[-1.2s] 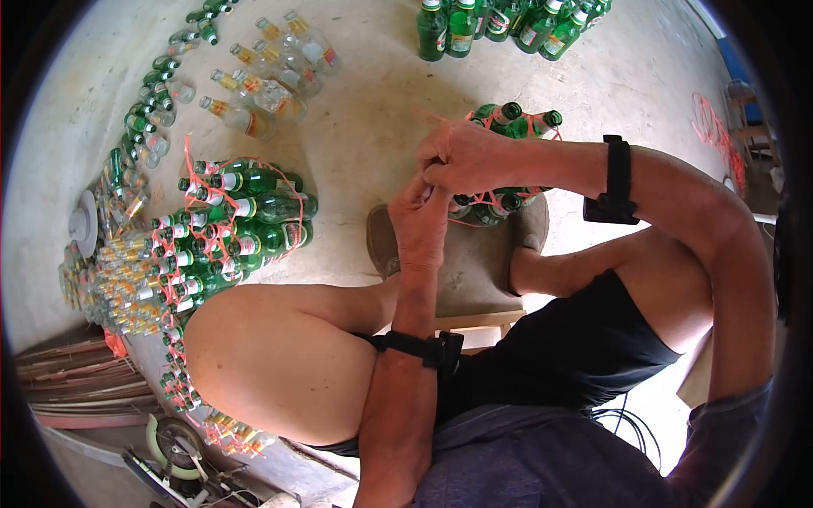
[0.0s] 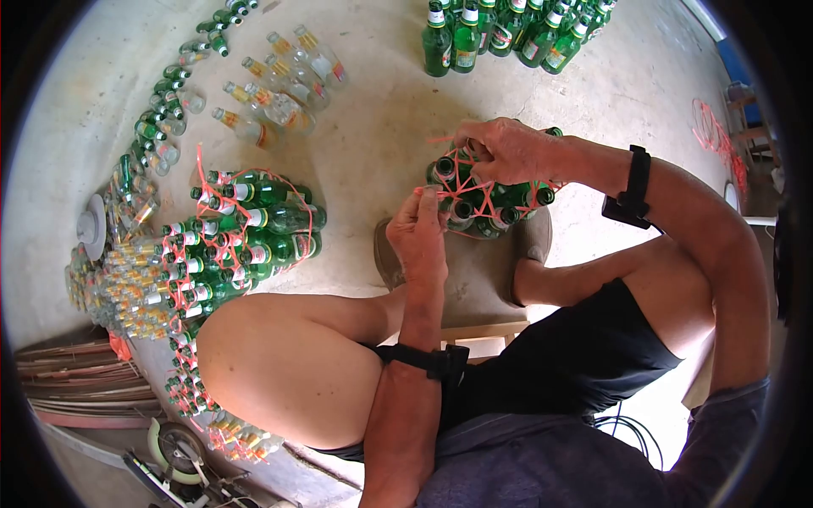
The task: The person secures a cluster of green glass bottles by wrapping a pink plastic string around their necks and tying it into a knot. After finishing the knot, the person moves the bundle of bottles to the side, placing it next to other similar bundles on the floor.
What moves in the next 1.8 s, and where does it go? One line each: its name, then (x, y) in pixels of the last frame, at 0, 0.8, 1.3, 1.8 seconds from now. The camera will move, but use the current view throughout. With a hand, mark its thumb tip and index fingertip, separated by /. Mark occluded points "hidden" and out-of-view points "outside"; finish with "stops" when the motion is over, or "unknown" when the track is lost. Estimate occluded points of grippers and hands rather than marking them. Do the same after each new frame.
left hand: (430, 190)/(440, 190) (426, 183)/(432, 193) (425, 188)/(431, 199) (417, 175)/(394, 162)
right hand: (484, 170)/(463, 147) (479, 169)/(466, 144) (477, 171)/(463, 147) (529, 95)/(519, 78)

